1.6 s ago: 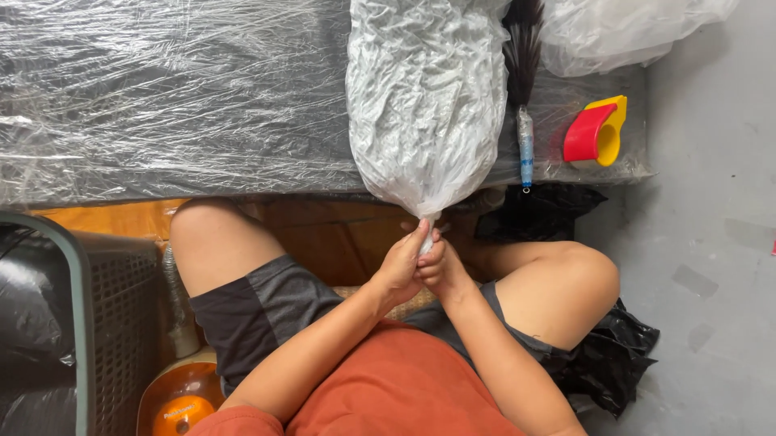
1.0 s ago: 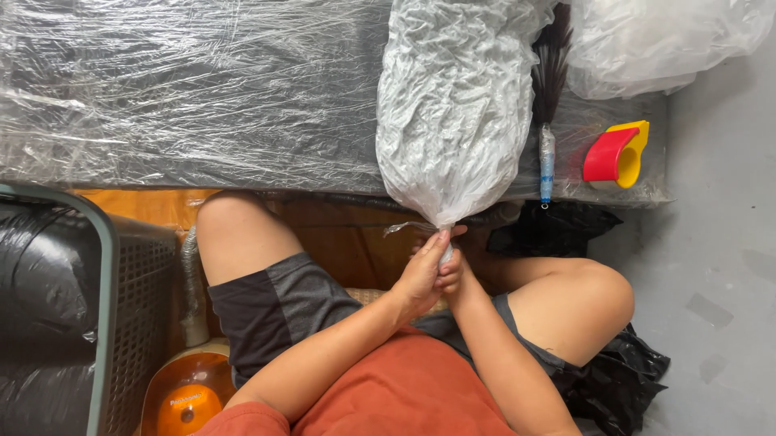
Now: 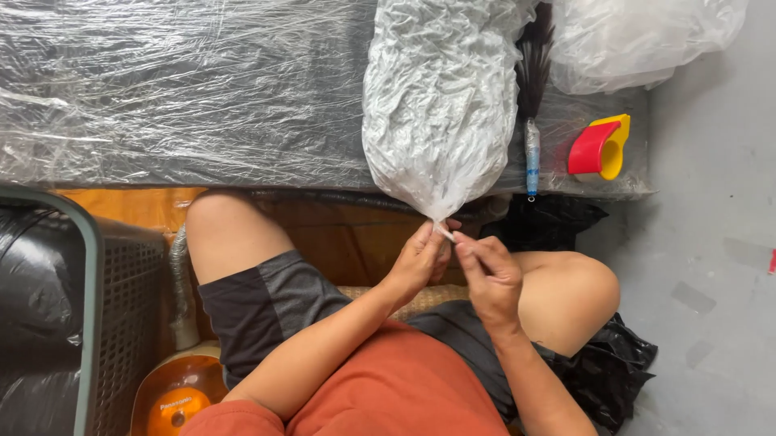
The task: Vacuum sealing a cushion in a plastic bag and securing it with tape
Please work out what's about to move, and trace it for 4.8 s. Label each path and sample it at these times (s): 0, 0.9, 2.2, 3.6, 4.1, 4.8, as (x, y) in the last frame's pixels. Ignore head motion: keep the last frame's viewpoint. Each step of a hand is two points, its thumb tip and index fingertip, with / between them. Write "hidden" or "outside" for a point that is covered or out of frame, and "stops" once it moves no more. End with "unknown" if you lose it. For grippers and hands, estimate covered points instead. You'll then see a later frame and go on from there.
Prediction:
white cushion in clear plastic bag: (441, 87) (447, 97) (444, 95) (460, 78) (483, 69) (505, 68)
left hand: (439, 226)/(459, 228) (448, 227)/(458, 238) (443, 223)/(461, 242) (444, 236)/(427, 239) (441, 212)/(438, 205) (445, 169)/(467, 131)
right hand: (455, 247)/(450, 238) (492, 247)/(506, 230) (441, 228)/(441, 221) (449, 228)/(457, 209) (446, 208)/(465, 191) (475, 185)/(506, 166)

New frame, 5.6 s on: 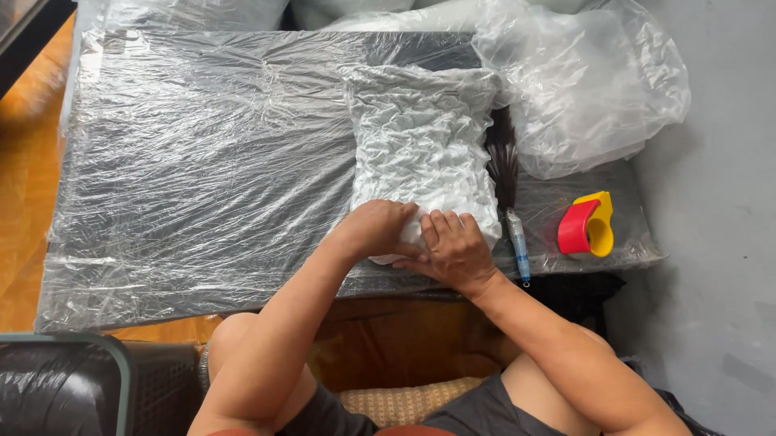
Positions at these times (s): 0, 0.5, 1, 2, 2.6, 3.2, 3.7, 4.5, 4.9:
white cushion in clear plastic bag: (423, 162) (425, 153) (424, 143) (424, 143) (416, 223) (417, 204) (416, 193) (417, 195) (414, 185)
left hand: (420, 264)/(405, 220) (414, 254)/(436, 203) (432, 240)/(420, 175) (427, 225)/(414, 177) (430, 320)/(410, 269) (430, 259)/(401, 237) (436, 213)/(401, 211) (430, 204)/(407, 206) (424, 165)/(405, 185)
right hand: (392, 264)/(424, 218) (410, 234)/(431, 214) (409, 203)/(428, 204) (428, 228)/(431, 164) (430, 315)/(435, 255) (427, 266)/(429, 221) (428, 232)/(423, 207) (427, 198)/(427, 186) (426, 189)/(431, 166)

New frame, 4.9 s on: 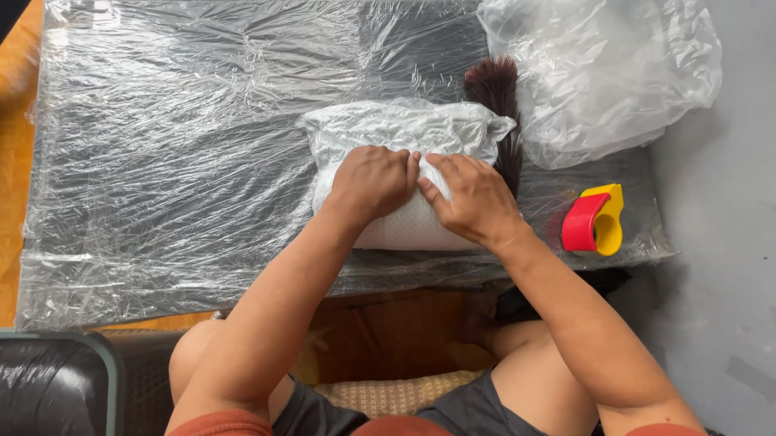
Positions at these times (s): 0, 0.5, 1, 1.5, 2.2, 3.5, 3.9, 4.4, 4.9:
white cushion in clear plastic bag: (406, 177) (411, 160) (413, 152) (413, 154) (412, 146) (419, 158) (410, 191) (411, 213) (411, 205)
left hand: (417, 155)/(397, 176) (413, 114)/(394, 131) (415, 91)/(403, 112) (408, 91)/(396, 97) (400, 92)/(391, 97) (415, 102)/(401, 98) (436, 243)/(405, 152) (430, 280)/(411, 185) (430, 279)/(408, 179)
right hand: (418, 184)/(425, 156) (424, 123)/(424, 128) (426, 106)/(424, 123) (424, 97)/(424, 111) (424, 91)/(425, 105) (428, 113)/(433, 100) (434, 190)/(443, 151) (429, 216)/(442, 121) (424, 178)/(431, 150)

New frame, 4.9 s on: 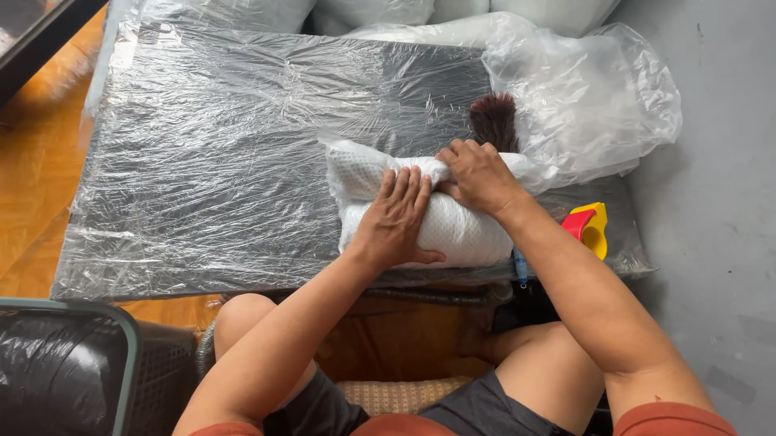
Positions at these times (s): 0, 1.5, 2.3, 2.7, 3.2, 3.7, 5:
red and yellow tape dispenser: (584, 231) (584, 231) (584, 231) (584, 231) (583, 229) (605, 226) (470, 192)
left hand: (440, 269)/(426, 180) (432, 266)/(443, 180) (433, 245)/(442, 188) (432, 252)/(454, 206) stops
right hand: (435, 186)/(443, 161) (440, 259)/(449, 189) (438, 244)/(446, 187) (441, 253)/(459, 184) (557, 235)/(589, 227) (601, 231)/(610, 237) (488, 176)/(485, 178)

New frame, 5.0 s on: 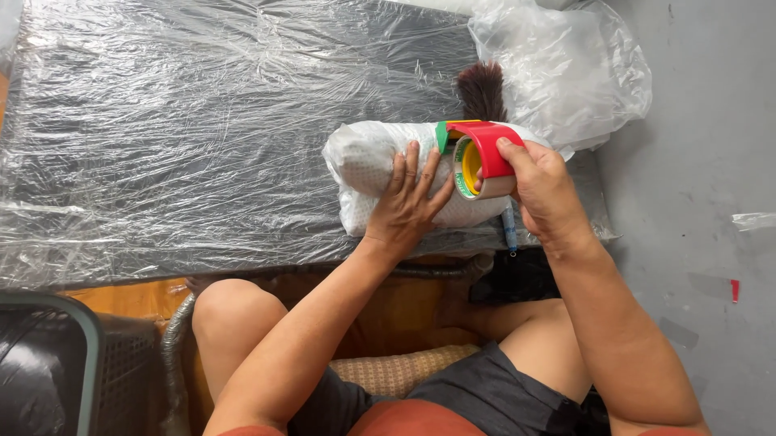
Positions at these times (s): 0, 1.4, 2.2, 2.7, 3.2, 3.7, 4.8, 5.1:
white cushion in clear plastic bag: (424, 173) (429, 164) (446, 194) (447, 201) (436, 182) (438, 177) (433, 170) (431, 167)
red and yellow tape dispenser: (481, 157) (469, 277) (462, 308) (458, 306) (559, 274) (554, 202) stops
left hand: (432, 225)/(455, 175) (421, 177)/(448, 152) (437, 259)/(462, 215) (448, 234)/(463, 224) (444, 232)/(455, 185) (445, 230)/(455, 175) (448, 228)/(449, 157) (438, 229)/(450, 155)
right hand: (501, 140)/(493, 143) (481, 301)/(478, 304) (472, 327)/(471, 341) (463, 318)/(458, 327) (552, 284)/(554, 294) (536, 217)/(553, 219) (442, 227)/(451, 151) (440, 230)/(452, 150)

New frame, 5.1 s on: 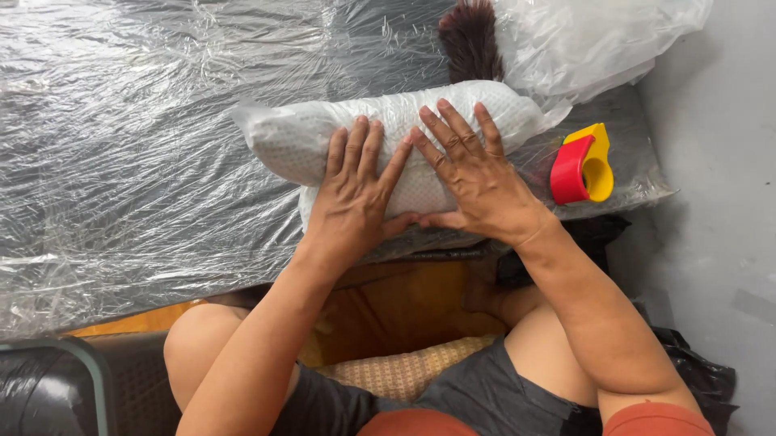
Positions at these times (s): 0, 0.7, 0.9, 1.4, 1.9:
left hand: (412, 225)/(408, 137) (451, 201)/(421, 106) (467, 215)/(426, 111) (464, 199)/(423, 100) (453, 201)/(420, 92)
right hand: (415, 226)/(408, 132) (420, 224)/(420, 132) (409, 220)/(425, 123) (468, 170)/(533, 94) (592, 151)/(615, 110)

